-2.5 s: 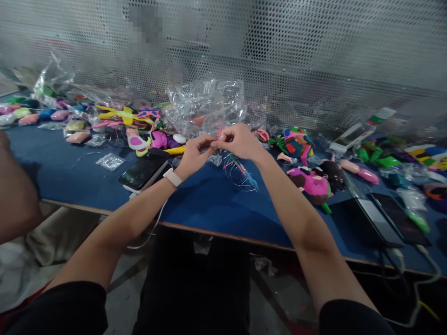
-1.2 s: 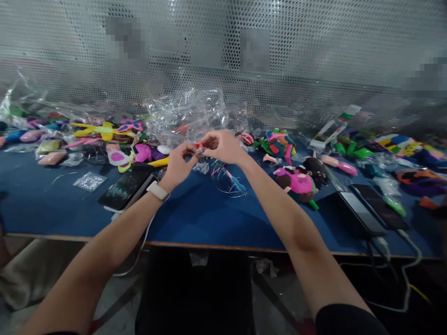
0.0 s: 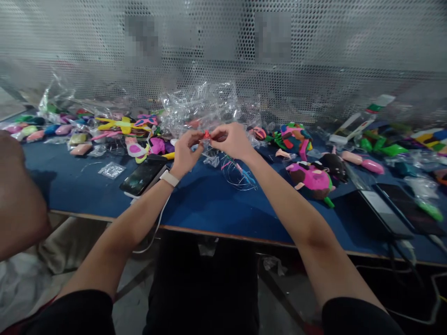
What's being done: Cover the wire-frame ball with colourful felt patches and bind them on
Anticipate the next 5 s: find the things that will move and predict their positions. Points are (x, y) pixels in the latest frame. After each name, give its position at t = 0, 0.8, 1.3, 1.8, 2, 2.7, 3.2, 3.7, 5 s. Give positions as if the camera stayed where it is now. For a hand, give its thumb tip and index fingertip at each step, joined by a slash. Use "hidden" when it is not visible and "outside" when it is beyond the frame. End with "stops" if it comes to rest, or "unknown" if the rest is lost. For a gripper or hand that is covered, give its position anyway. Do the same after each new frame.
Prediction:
red clay lump: (207, 136) (208, 136) (208, 138) (208, 144) (209, 148) (214, 152) (211, 140) (204, 141) (207, 148)
small clear plastic wrapper: (207, 140) (208, 139) (208, 140) (208, 144) (209, 147) (214, 149) (210, 139) (205, 140) (207, 146)
left hand: (202, 144)/(204, 136) (205, 141)/(203, 136) (205, 140)/(201, 133) (202, 143)/(205, 139) (203, 145)/(207, 141) (206, 142)/(210, 141) (203, 137)/(206, 139) (200, 133)/(202, 136) (204, 137)/(207, 139)
right hand: (210, 143)/(209, 141) (209, 142)/(208, 138) (210, 142)/(206, 141) (212, 146)/(210, 149) (213, 149)/(212, 155) (219, 155)/(220, 160) (212, 137)/(216, 142) (207, 133)/(207, 134) (201, 139)/(211, 148)

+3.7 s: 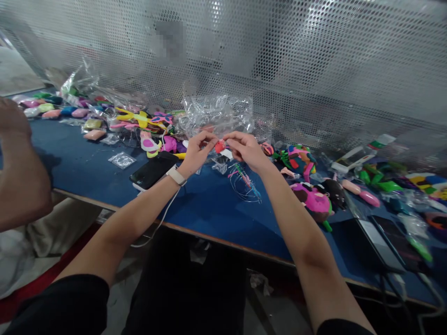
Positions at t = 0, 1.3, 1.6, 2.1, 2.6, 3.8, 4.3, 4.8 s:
red clay lump: (219, 147) (221, 155) (221, 150) (222, 152) (216, 155) (216, 154) (216, 150) (215, 150)
right hand: (224, 140)/(223, 141) (218, 145)/(225, 155) (219, 140)/(223, 150) (220, 140)/(224, 150) (218, 148)/(219, 156) (218, 151)/(223, 147) (217, 147)/(223, 144) (217, 149)/(219, 151)

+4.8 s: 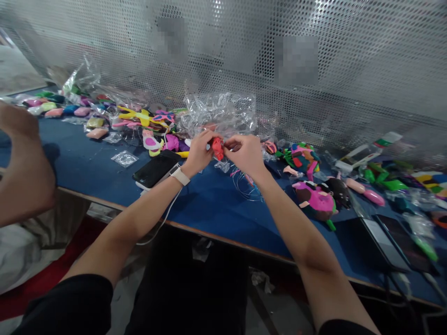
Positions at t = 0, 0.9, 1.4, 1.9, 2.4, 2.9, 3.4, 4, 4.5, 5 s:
red clay lump: (218, 149) (221, 151) (228, 152) (226, 153) (227, 152) (227, 148) (223, 143) (215, 139) (212, 137) (213, 131)
small clear plastic wrapper: (221, 148) (223, 148) (227, 148) (227, 148) (227, 147) (229, 142) (230, 138) (224, 136) (227, 133) (216, 132)
left hand: (218, 144)/(222, 142) (221, 142)/(221, 144) (222, 140)/(222, 144) (216, 146)/(220, 142) (214, 149)/(219, 144) (221, 146)/(224, 139) (225, 145)/(222, 138) (215, 133)/(215, 130) (209, 130)/(213, 129) (213, 133)/(218, 135)
right hand: (220, 148)/(222, 150) (221, 143)/(224, 147) (227, 143)/(226, 146) (233, 140)/(230, 143) (233, 140)/(228, 140) (235, 137)/(230, 138) (239, 134)/(238, 136) (227, 136)/(225, 139) (235, 130)/(234, 136) (220, 150)/(211, 139)

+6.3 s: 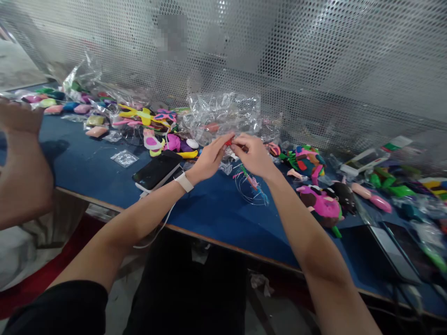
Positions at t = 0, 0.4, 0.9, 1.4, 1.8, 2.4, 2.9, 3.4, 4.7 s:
red clay lump: (228, 142) (221, 138) (226, 141) (218, 138) (228, 144) (228, 150) (225, 144) stops
small clear plastic wrapper: (230, 145) (227, 142) (228, 144) (227, 142) (230, 145) (231, 147) (236, 140) (238, 142) (243, 138)
left hand: (225, 146)/(235, 135) (219, 139)/(231, 129) (228, 142)/(236, 133) (219, 132)/(228, 131) (229, 144)/(236, 140) (228, 145)/(233, 145) (226, 143)/(230, 141) (233, 149)/(234, 146) (228, 151)/(234, 140)
right hand: (228, 146)/(228, 153) (230, 146)/(228, 147) (229, 146)/(225, 151) (231, 145)/(232, 146) (229, 146)/(232, 147) (229, 144)/(236, 147) (237, 137)/(242, 140) (230, 147)/(237, 143) (231, 143)/(238, 133)

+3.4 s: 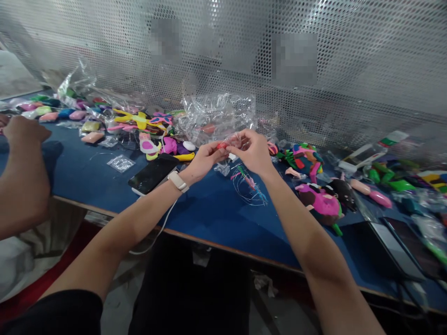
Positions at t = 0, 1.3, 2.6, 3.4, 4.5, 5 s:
red clay lump: (222, 146) (223, 147) (216, 147) (223, 159) hidden hidden
small clear plastic wrapper: (235, 142) (240, 138) (236, 141) hidden (262, 155) (262, 155)
left hand: (229, 149)/(231, 147) (224, 152)/(230, 141) (224, 151)/(224, 144) (225, 154)/(225, 131) unknown
right hand: (227, 147)/(233, 143) (227, 144)/(234, 133) (233, 142)/(237, 133) (220, 163)/(211, 156) unknown

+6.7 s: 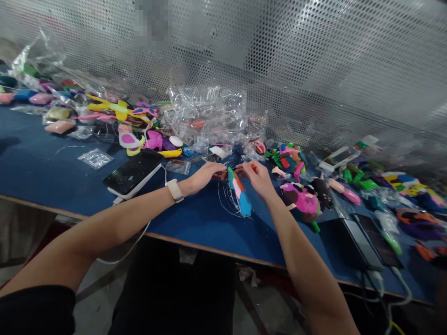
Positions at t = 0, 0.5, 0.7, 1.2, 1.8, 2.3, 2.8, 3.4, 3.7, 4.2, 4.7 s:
red clay lump: (254, 168) (251, 172) (250, 173) (249, 174) (267, 166) (265, 168) (272, 168) (282, 168) hidden hidden hidden
wire frame with colourful patches: (236, 193) (229, 196) (225, 201) (225, 198) (240, 184) (240, 185) (239, 185) (232, 170) (226, 157) (220, 145) (222, 144)
left hand: (227, 166)/(221, 178) (224, 162)/(222, 174) (228, 163)/(224, 178) (234, 172)/(224, 181) (227, 162)/(218, 172) (228, 176)/(224, 182) (238, 193)/(234, 193) (232, 177)/(228, 176) (227, 173)/(217, 168) (223, 161)/(213, 157) (225, 160)/(217, 153)
right hand: (241, 162)/(245, 171) (239, 177)/(252, 175) (234, 178)/(247, 179) (235, 177)/(250, 178) (248, 168)/(264, 169) (247, 168)/(261, 168) (244, 167)/(260, 168) (292, 153)/(278, 169) (274, 155)/(264, 173) (234, 166)/(237, 165) (233, 168)/(234, 167)

